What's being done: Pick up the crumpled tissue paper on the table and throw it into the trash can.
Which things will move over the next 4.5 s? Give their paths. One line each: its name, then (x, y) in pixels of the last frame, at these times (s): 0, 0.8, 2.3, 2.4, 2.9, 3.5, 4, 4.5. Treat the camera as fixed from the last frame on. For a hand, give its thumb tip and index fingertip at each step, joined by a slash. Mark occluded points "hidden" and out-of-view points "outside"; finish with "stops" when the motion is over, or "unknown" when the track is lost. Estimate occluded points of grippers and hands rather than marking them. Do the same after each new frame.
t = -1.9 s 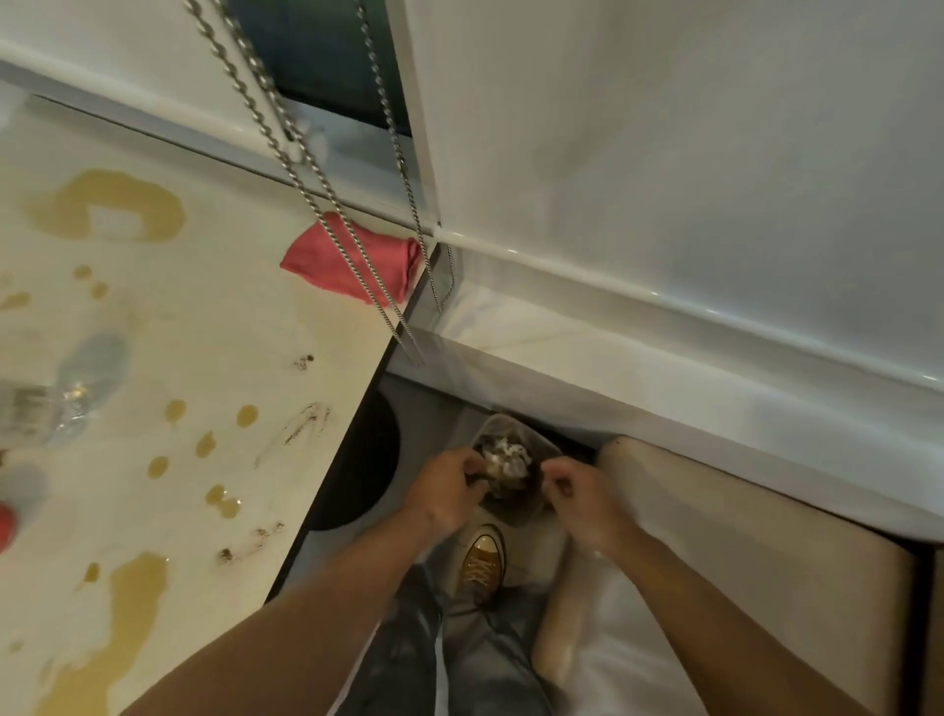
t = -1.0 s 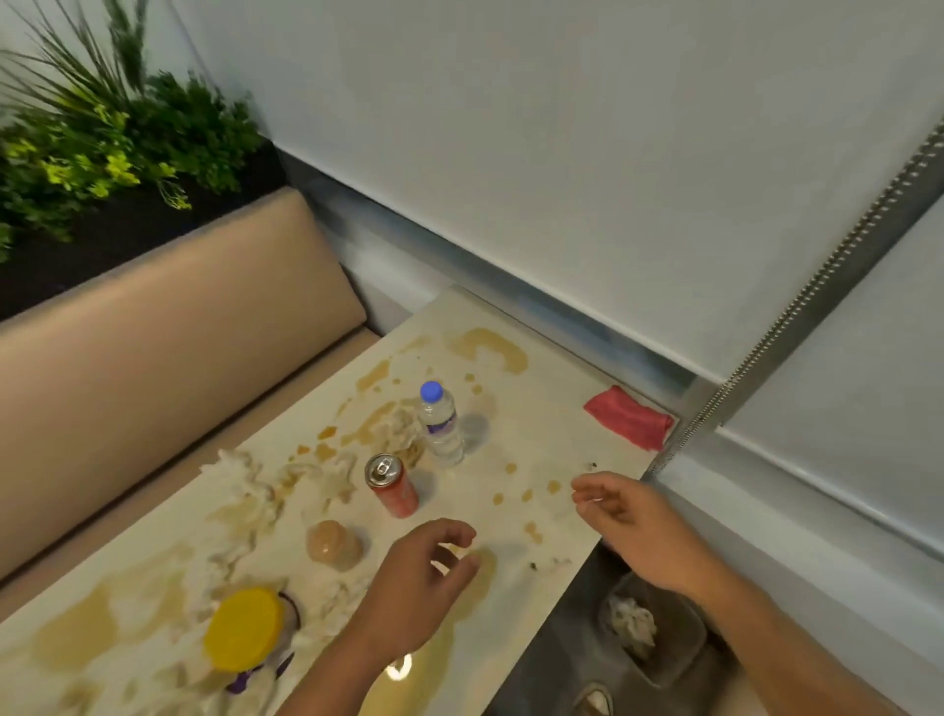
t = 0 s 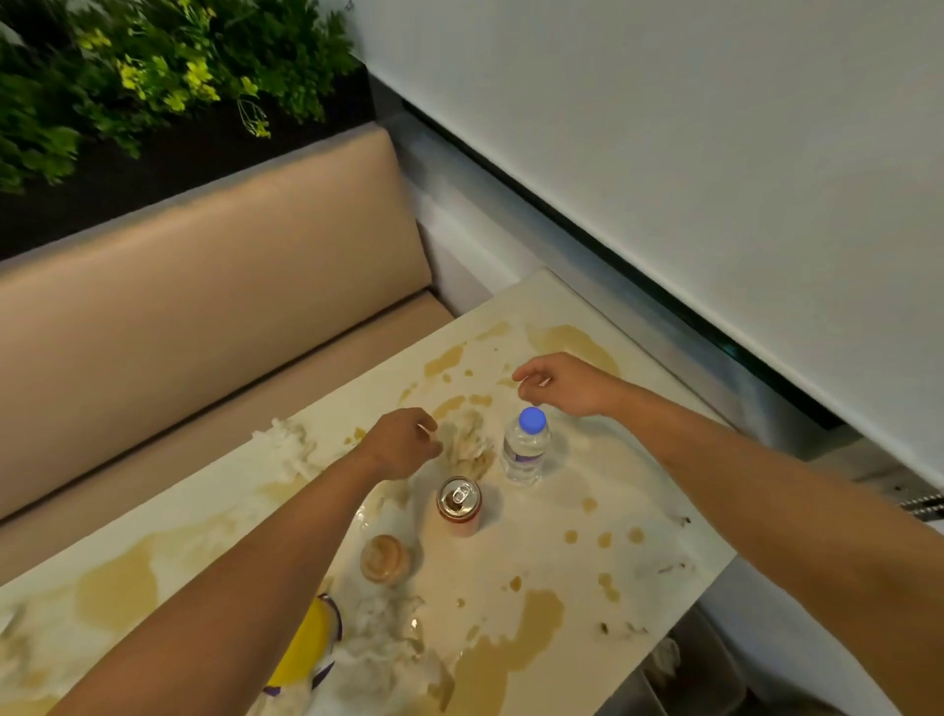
stained crumpled tissue: (465, 446) (458, 442) (399, 422) (402, 420) (438, 444) (670, 647) outside (727, 690)
small white tissue: (469, 424) (469, 424) (479, 397) (492, 382) (635, 469) (756, 644) outside (740, 715)
left hand: (440, 443)/(432, 431) (437, 453)/(434, 450) (381, 417)/(380, 419) (382, 416)/(382, 418) (428, 442)/(422, 444) (661, 634)/(658, 628) outside (718, 691)/(717, 686)
right hand: (529, 397)/(519, 385) (487, 411)/(476, 403) (500, 400)/(504, 402) (510, 388)/(514, 391) (641, 495)/(647, 506) (770, 680)/(770, 682) outside outside

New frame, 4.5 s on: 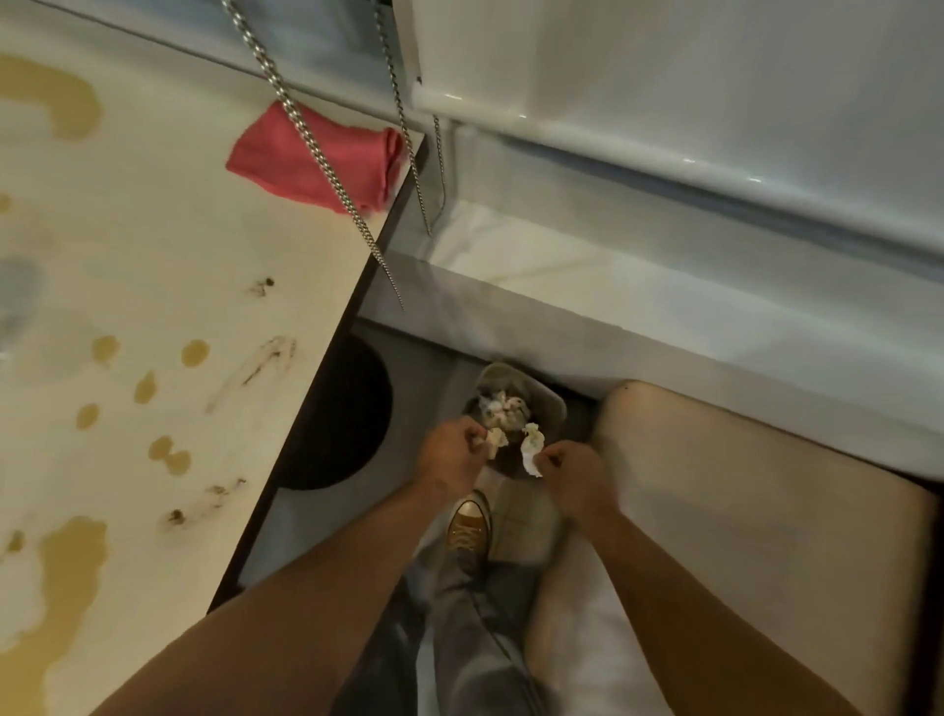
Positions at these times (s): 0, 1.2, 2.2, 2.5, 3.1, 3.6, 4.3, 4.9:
white crumpled tissue: outside outside outside outside outside outside (437, 487) (496, 448)
tissue with a soaked end: outside outside outside outside outside outside (508, 473) (532, 437)
left hand: (487, 447)/(486, 442) outside outside outside outside outside (411, 500)/(407, 502) (484, 444)/(488, 442)
right hand: (537, 459)/(537, 467) (180, 626)/(159, 599) outside outside outside outside (526, 484)/(523, 487) (547, 451)/(542, 456)

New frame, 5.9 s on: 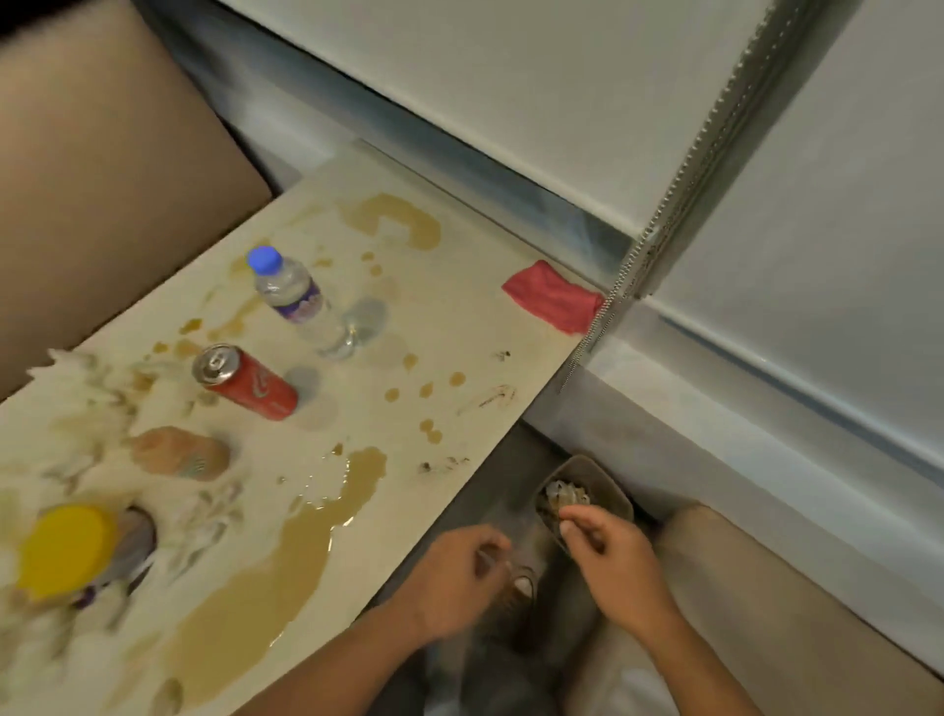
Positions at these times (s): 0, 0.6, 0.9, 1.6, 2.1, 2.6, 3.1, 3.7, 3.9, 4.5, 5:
small twisted tissue: (189, 543) (189, 543) (203, 538) (149, 631) (176, 591) (345, 535) (567, 500) (607, 494) (609, 480) hidden hidden
small tissue scrap: (217, 508) (217, 508) (217, 508) (224, 514) (230, 519) (440, 511) (603, 526) (620, 508) (597, 499) hidden hidden
left hand: (506, 565)/(512, 553) (198, 589)/(190, 550) (180, 581)/(187, 549) (109, 659)/(108, 660) (146, 616)/(144, 624) (331, 547)/(333, 558) (553, 518)/(556, 514) (595, 504)/(595, 494) (594, 507)/(595, 494) (529, 546)/(531, 521) (275, 542)/(284, 517)
right hand: (564, 530)/(557, 513) (265, 545)/(264, 529) (210, 574)/(210, 559) (213, 533)/(166, 523) (232, 522)/(219, 517) (444, 520)/(436, 492) (606, 535)/(606, 523) (626, 517)/(627, 510) (626, 521)/(626, 511) (592, 525)/(585, 509) (371, 507)/(366, 486)

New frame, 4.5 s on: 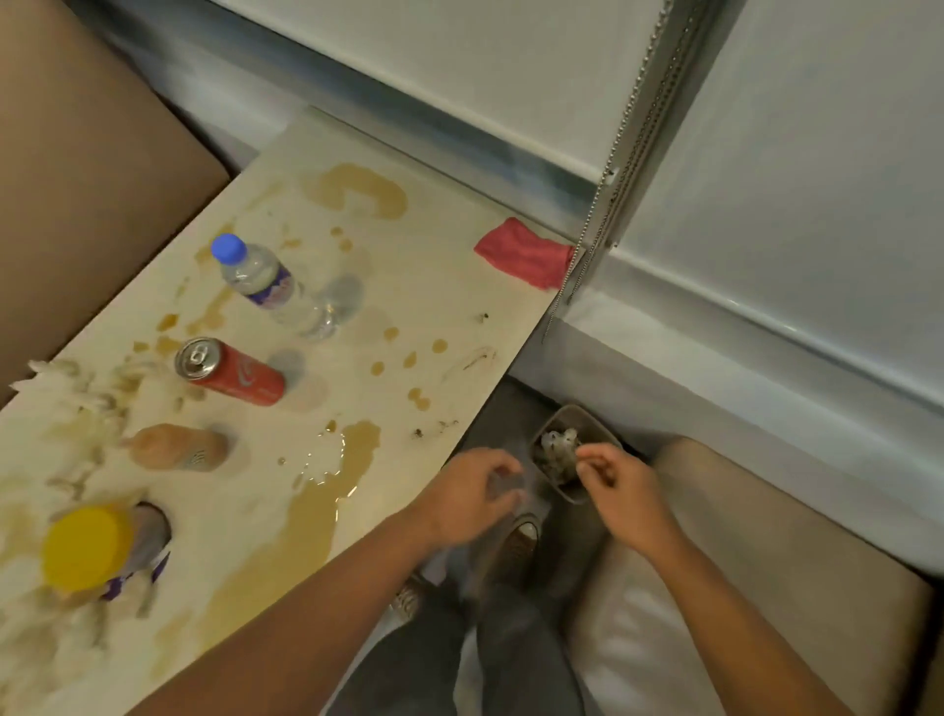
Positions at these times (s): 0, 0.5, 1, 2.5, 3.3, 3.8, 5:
long stained tissue strip: (149, 369) (149, 369) hidden (68, 403) (76, 448) (371, 480) (574, 460)
twisted white tissue strip: (181, 372) (181, 372) (181, 372) (160, 372) (79, 373) (442, 438) (588, 440)
left hand: (522, 494)/(522, 472) (281, 517)/(287, 494) (31, 460)/(37, 443) (22, 404)/(28, 399) outside (338, 463)/(340, 457) (562, 457)/(572, 451)
right hand: (580, 468)/(573, 455) (367, 476)/(360, 457) (89, 414)/(79, 406) (161, 345)/(165, 346) (96, 398)/(107, 400) (460, 467)/(458, 457) (608, 469)/(603, 458)

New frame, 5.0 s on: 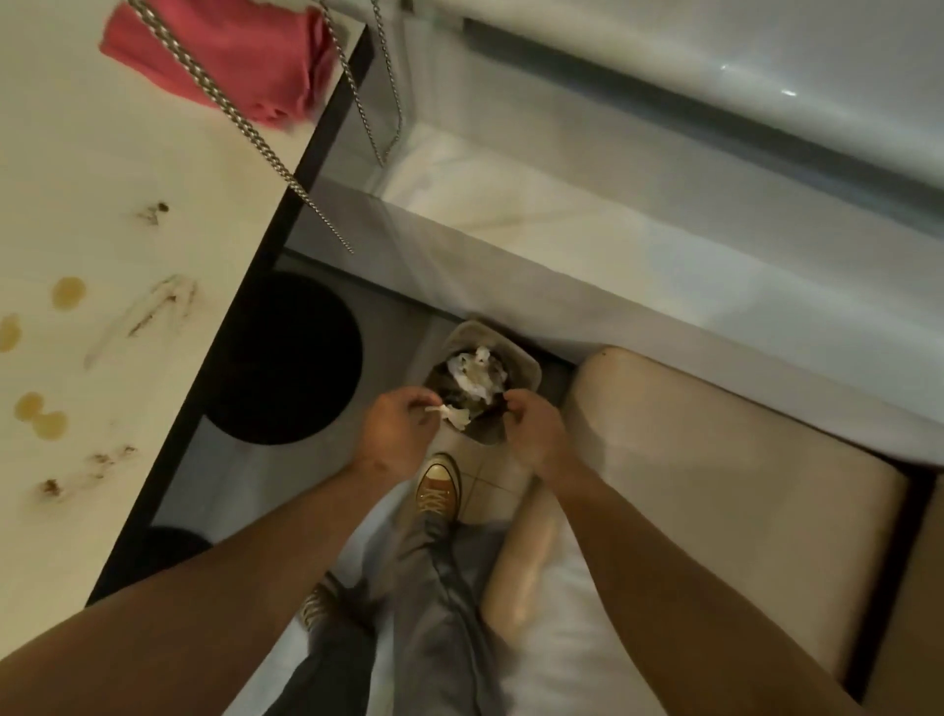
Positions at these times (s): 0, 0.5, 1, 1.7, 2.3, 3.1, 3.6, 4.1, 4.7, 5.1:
crumpled tissue wad: outside outside outside outside outside outside hidden hidden (205, 580) (425, 441)
long crumpled white tissue: outside outside outside outside outside outside outside outside (461, 411) (500, 401)
left hand: (434, 417)/(443, 409) (459, 409)/(460, 385) (52, 661)/(87, 599) unknown
right hand: (510, 414)/(504, 398) (511, 483)/(506, 467) (110, 553)/(107, 503) unknown

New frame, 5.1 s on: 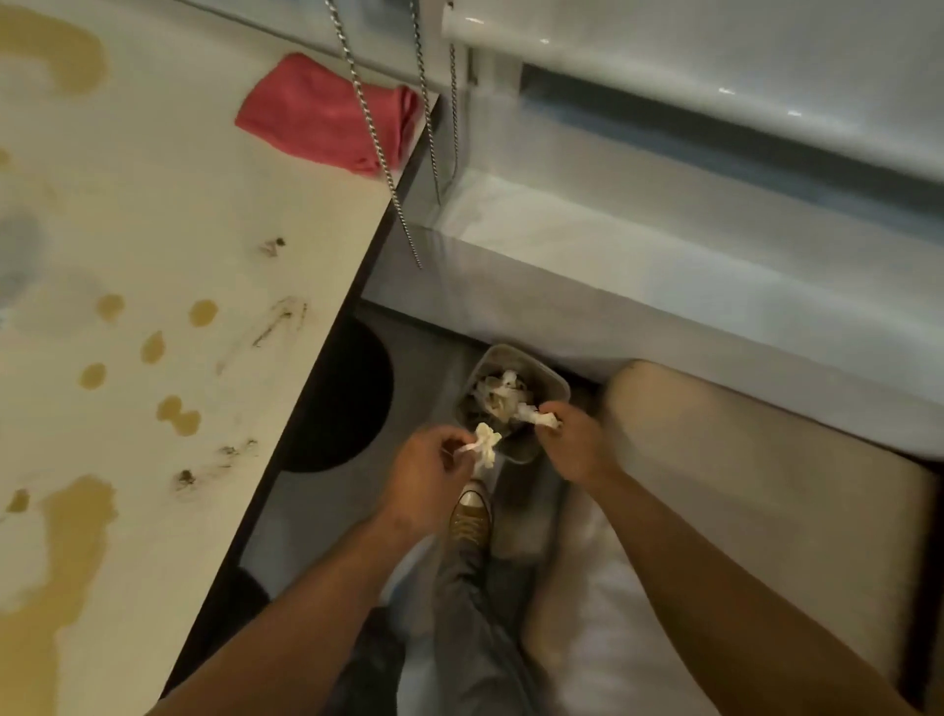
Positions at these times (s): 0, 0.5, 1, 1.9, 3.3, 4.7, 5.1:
crumpled tissue wad: (484, 443) (510, 397) hidden hidden hidden hidden hidden
ragged white tissue: outside outside outside outside outside (212, 418) (519, 370)
stained ragged tissue: outside outside outside outside outside outside (349, 425)
left hand: (473, 457)/(480, 450) (512, 412)/(512, 389) (423, 505)/(430, 473) outside outside unknown
right hand: (537, 428)/(538, 413) (550, 466)/(550, 450) (488, 466)/(467, 440) outside outside (197, 470)/(187, 401) (530, 398)/(517, 368)

